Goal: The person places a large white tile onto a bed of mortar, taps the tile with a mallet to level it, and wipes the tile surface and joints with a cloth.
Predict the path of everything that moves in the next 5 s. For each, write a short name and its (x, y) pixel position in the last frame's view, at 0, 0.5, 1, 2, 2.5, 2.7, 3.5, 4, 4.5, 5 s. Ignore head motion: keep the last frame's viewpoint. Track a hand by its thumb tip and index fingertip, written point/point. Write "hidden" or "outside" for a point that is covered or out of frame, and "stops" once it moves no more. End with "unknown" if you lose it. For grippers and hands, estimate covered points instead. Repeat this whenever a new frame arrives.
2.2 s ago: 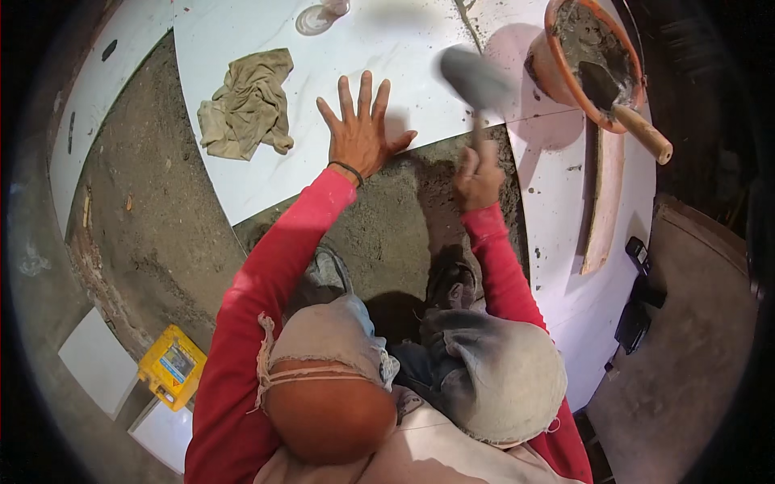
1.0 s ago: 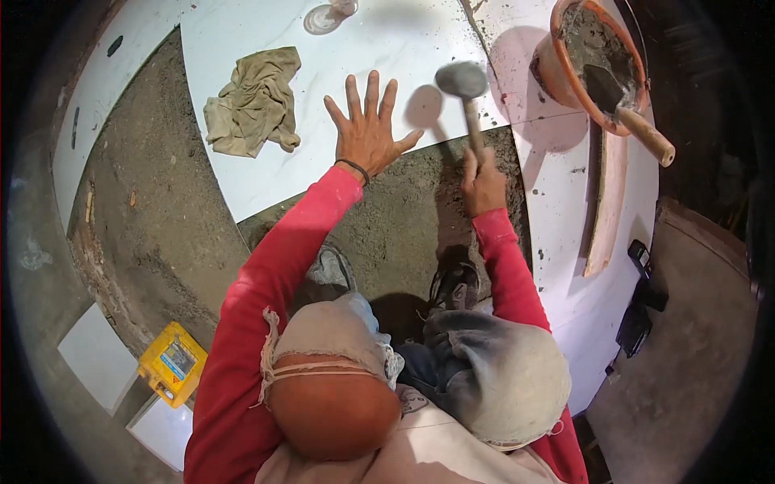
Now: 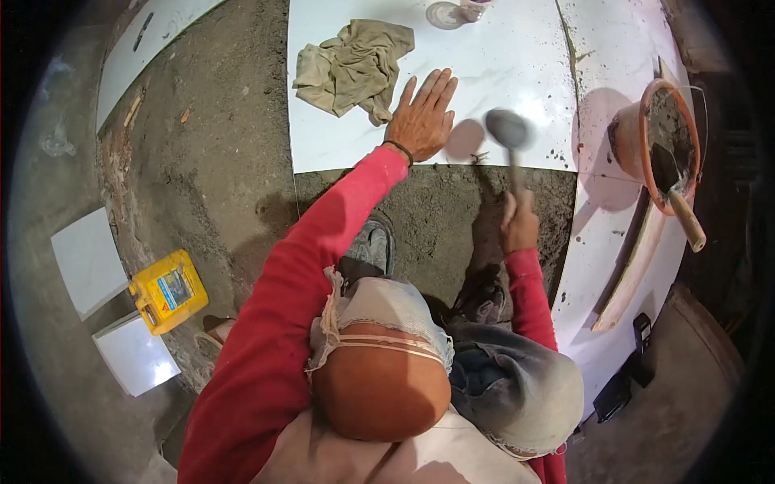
rubber mallet with wooden handle: (511, 152) (626, 147) (513, 147) (519, 139) (433, 129) (430, 127) (439, 142) (439, 142) (458, 144) (668, 108)
left hand: (450, 115)/(454, 80) (455, 114)/(455, 79) (455, 116)/(455, 80) (454, 113)/(454, 81) (465, 164)/(462, 171) (456, 166)/(455, 171) (459, 179)/(460, 185) (460, 181)/(458, 186) (492, 190)/(488, 183) (461, 145)/(459, 97)
right hand: (524, 188)/(530, 189) (548, 199)/(543, 194) (526, 193)/(530, 191) (507, 201)/(513, 202) (576, 192)/(583, 189) (574, 197)/(583, 187) (574, 195)/(580, 181) (571, 213)/(576, 170) (521, 216)/(529, 197) (618, 200)/(607, 184)

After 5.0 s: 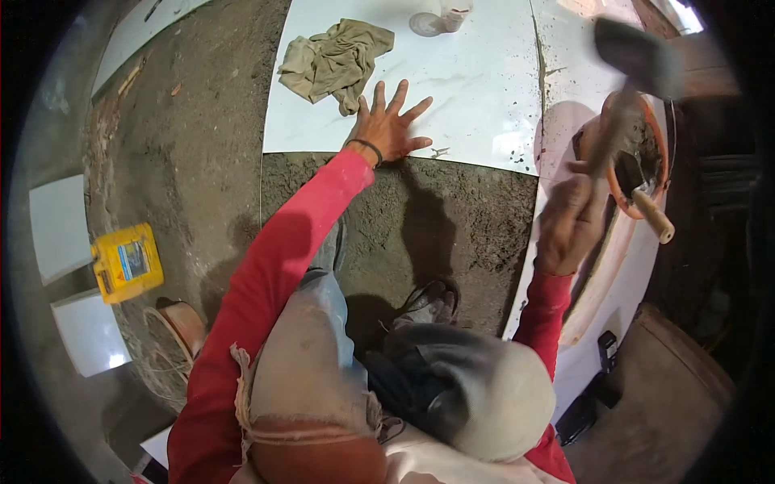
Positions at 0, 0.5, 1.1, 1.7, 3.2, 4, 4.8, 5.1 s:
rubber mallet with wooden handle: (625, 97) (641, 111) (664, 156) (496, 34) (403, 5) outside outside outside
crumpled khaki cloth: (334, 62) (334, 62) (334, 62) (332, 58) (333, 69) (339, 69) (346, 78) (346, 77)
left hand: (426, 145)/(429, 99) (433, 150)/(444, 92) (402, 117)/(407, 58) (384, 119)/(380, 55) (385, 105)/(367, 41) (385, 99)/(388, 56) (401, 95)/(364, 45) (402, 96)/(363, 46)
right hand: (576, 185)/(566, 175) (580, 205)/(574, 193) (535, 151)/(541, 143) (480, 107)/(487, 111) (420, 36)/(430, 38) (405, 14)/(416, 17) outside/(408, 4) (390, 5)/(401, 14)

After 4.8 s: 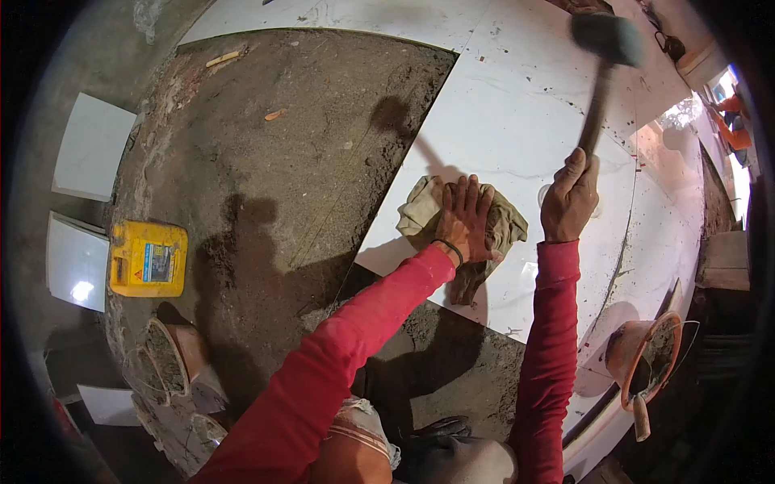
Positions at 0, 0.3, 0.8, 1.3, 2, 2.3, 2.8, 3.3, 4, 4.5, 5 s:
rubber mallet with wooden handle: (604, 70) (558, 80) (590, 129) (524, 80) (547, 107) (558, 142) (578, 73) (524, 103) (526, 111) (598, 104) (574, 134)
left hand: (498, 254)/(487, 187) (498, 254)/(486, 188) (504, 249)/(488, 186) (503, 244)/(491, 187) (504, 241)/(493, 181) (498, 240)/(494, 180) (494, 236)/(492, 180) (500, 240)/(492, 183) (505, 237)/(493, 180) (499, 233)/(492, 180) (498, 230)/(492, 178)
right hand: (560, 174)/(553, 182) (537, 173)/(539, 182) (538, 173)/(539, 181) (527, 140)/(531, 150) (539, 168)/(544, 173) (548, 179)/(554, 189) (546, 160)/(547, 170) (522, 152)/(531, 162) (525, 164)/(528, 178) (557, 187)/(557, 193) (543, 190)/(545, 203)

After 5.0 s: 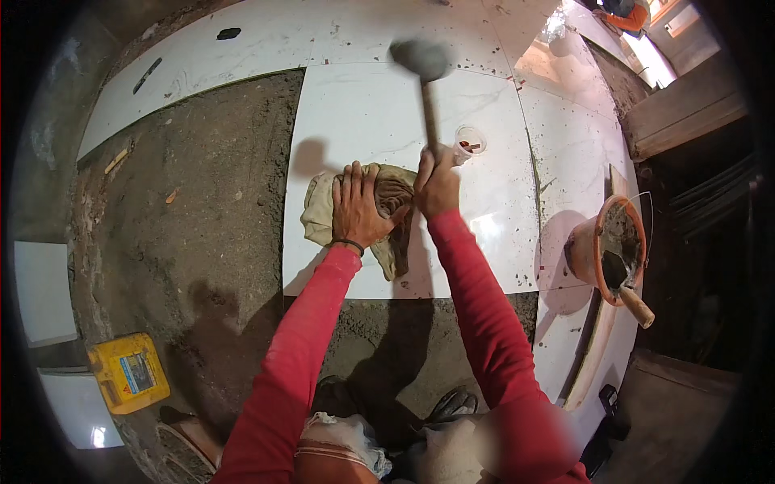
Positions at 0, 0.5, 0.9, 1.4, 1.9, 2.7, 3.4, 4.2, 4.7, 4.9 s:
rubber mallet with wooden handle: (427, 87) (401, 77) (410, 52) (429, 138) (428, 132) (478, 273) (488, 239) (549, 191) (525, 215) (558, 193)
crumpled khaki cloth: (360, 209) (373, 235) (374, 238) (374, 239) (345, 234) (337, 220) (378, 232) stops
left hand: (400, 207)/(371, 165) (408, 240)/(383, 207) (415, 238)/(388, 201) (406, 240)/(385, 207) (361, 223)/(344, 198) (348, 198)/(336, 179) (395, 218)/(392, 194) stops
right hand: (419, 152)/(429, 162) (419, 161)/(426, 163) (424, 170)/(428, 168) (438, 202)/(444, 206) (440, 249)/(454, 251) (463, 307)/(473, 308) (475, 297)/(485, 303) (516, 279)/(514, 283) (500, 271)/(504, 278) (513, 274)/(514, 279)

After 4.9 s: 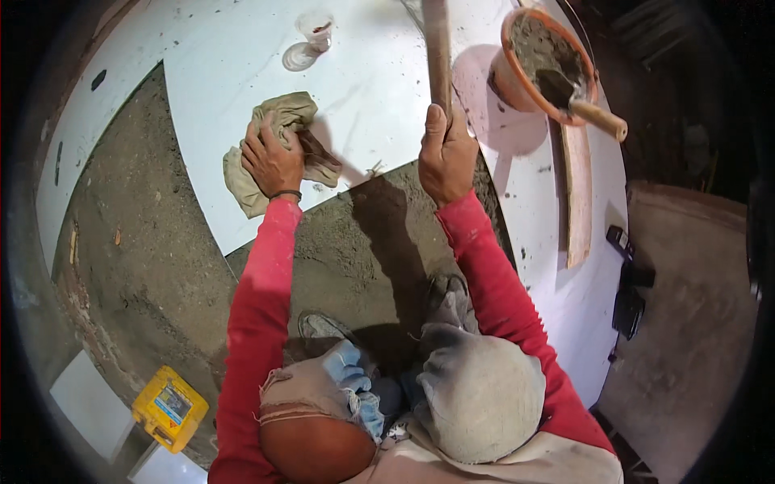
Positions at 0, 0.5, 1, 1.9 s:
rubber mallet with wooden handle: (435, 24) (397, 87) (423, 50) (427, 66)
right hand: (424, 127)/(432, 132) (416, 136)/(426, 144) (417, 160)/(426, 162) (436, 168)/(439, 172)

